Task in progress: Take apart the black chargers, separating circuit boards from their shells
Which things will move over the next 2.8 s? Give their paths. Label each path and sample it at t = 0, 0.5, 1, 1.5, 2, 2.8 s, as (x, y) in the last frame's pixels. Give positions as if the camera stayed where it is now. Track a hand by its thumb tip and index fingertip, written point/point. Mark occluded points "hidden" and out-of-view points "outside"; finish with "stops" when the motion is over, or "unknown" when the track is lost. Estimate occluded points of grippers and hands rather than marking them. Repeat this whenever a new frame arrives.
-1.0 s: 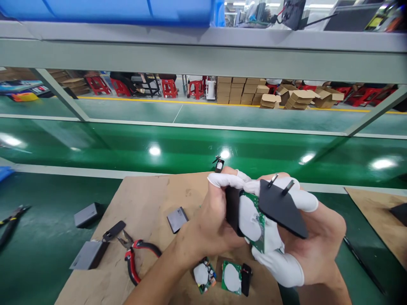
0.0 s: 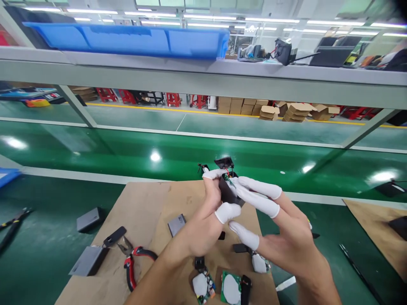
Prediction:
dark charger shell: (230, 191) (258, 187) (254, 183) (255, 183) (257, 187) (243, 215)
left hand: (244, 205)/(232, 176) (242, 195)/(234, 168) (245, 189)/(233, 169) (247, 189)/(236, 170) (253, 199)/(237, 169) (184, 277)/(182, 268)
right hand: (240, 222)/(240, 189) (274, 203)/(267, 171) (272, 182)/(254, 173) (271, 180)/(258, 170) (274, 191)/(261, 171) (243, 219)/(241, 210)

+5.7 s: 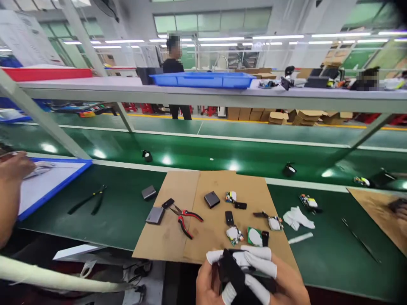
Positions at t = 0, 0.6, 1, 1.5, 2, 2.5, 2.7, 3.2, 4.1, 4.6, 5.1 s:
dark charger shell: (229, 271) (253, 247) (265, 242) (260, 242) (247, 256) (250, 248) (297, 254) (290, 251) (163, 275) (163, 273) (173, 279)
red and black pliers: (184, 217) (184, 217) (184, 217) (184, 217) (184, 217) (184, 217) (184, 217) (184, 217) (187, 218) (199, 220) (223, 267)
left hand: (234, 277)/(220, 255) (246, 281)/(227, 248) (227, 252)/(221, 242) (247, 265)/(241, 250) (249, 268)/(243, 243) (245, 270)/(235, 243) (226, 242)/(218, 231) (225, 242)/(218, 234) (175, 272)/(167, 259) (174, 274)/(167, 257) (183, 288)/(180, 255)
right hand: (251, 276)/(245, 262) (262, 245)/(257, 232) (273, 240)/(266, 232) (271, 245)/(271, 237) (247, 274)/(261, 258) (260, 269)/(261, 256) (298, 268)/(304, 262) (288, 265)/(289, 258) (183, 236)/(191, 228) (193, 223)/(198, 229) (229, 283)/(217, 276)

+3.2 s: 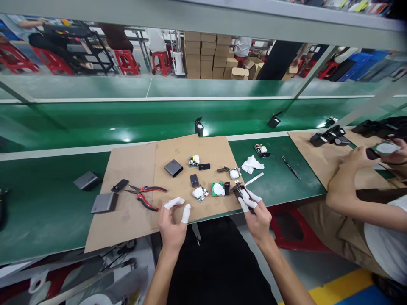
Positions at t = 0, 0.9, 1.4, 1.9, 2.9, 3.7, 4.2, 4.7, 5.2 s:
dark charger shell: (242, 194) (128, 258) (128, 255) (134, 259) (165, 226) (176, 221) (138, 226) (149, 214) (147, 215)
green circuit board with black plug cover: hidden hidden hidden hidden hidden hidden (196, 186) (157, 194) (141, 185)
red and black pliers: (142, 193) (147, 196) (160, 195) (183, 230) (193, 212) (204, 204) (225, 178) (188, 186) (175, 192)
left hand: (186, 207)/(180, 202) (134, 255)/(125, 246) (131, 258)/(122, 245) (138, 269)/(128, 242) (154, 240)/(162, 217) (175, 227)/(169, 219) (151, 227)/(139, 214) (158, 212)/(145, 203) (155, 211)/(142, 204)
right hand: (241, 204)/(241, 200) (138, 218)/(149, 206) (147, 202)/(155, 206) (182, 247)/(168, 247) (183, 219)/(191, 224) (194, 211)/(203, 205) (217, 184)/(222, 184) (177, 190)/(191, 189) (160, 187)/(165, 187)

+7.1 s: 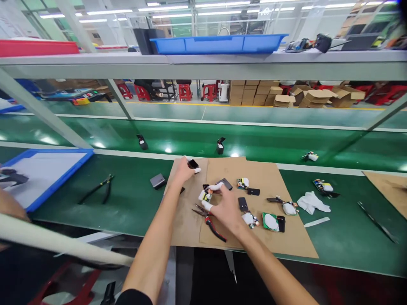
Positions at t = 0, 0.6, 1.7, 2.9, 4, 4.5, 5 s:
green circuit board with black plug cover: (205, 196) (243, 198) (256, 176) (262, 184) stops
green circuit board with black plug cover: (272, 222) (272, 222) (272, 222) (267, 209) (280, 221) stops
left hand: (203, 167)/(193, 160) (217, 193)/(230, 182) (246, 202)/(244, 197) (246, 223)/(250, 212) (260, 238)/(253, 234) unknown
right hand: (206, 200)/(210, 191) (243, 199)/(245, 188) (243, 186)/(248, 177) (276, 212)/(267, 210) (306, 234)/(302, 222) unknown

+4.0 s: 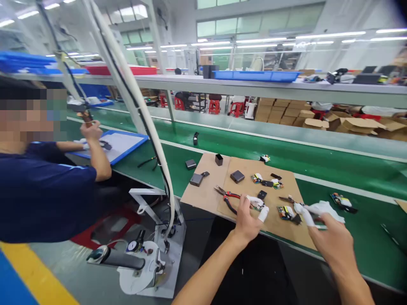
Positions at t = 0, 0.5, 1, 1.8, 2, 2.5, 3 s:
grey charger with black plug cover: (196, 180) (196, 180) (199, 179) (199, 188) stops
dark grey charger shell: (191, 164) (191, 164) (191, 164) (191, 164) (191, 165) (200, 168) (208, 166)

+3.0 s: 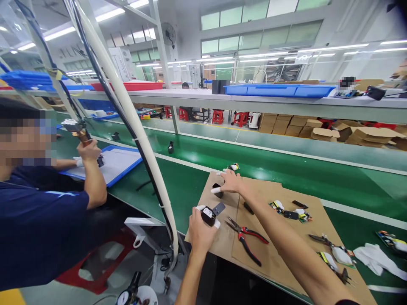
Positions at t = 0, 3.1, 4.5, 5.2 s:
red and black pliers: (244, 234) (248, 231) (315, 302) (305, 292)
grey charger with black plug cover: (209, 216) hidden (252, 293) (250, 280)
right hand: (216, 187)/(219, 176) (251, 242)/(250, 241) outside (307, 298)/(311, 297)

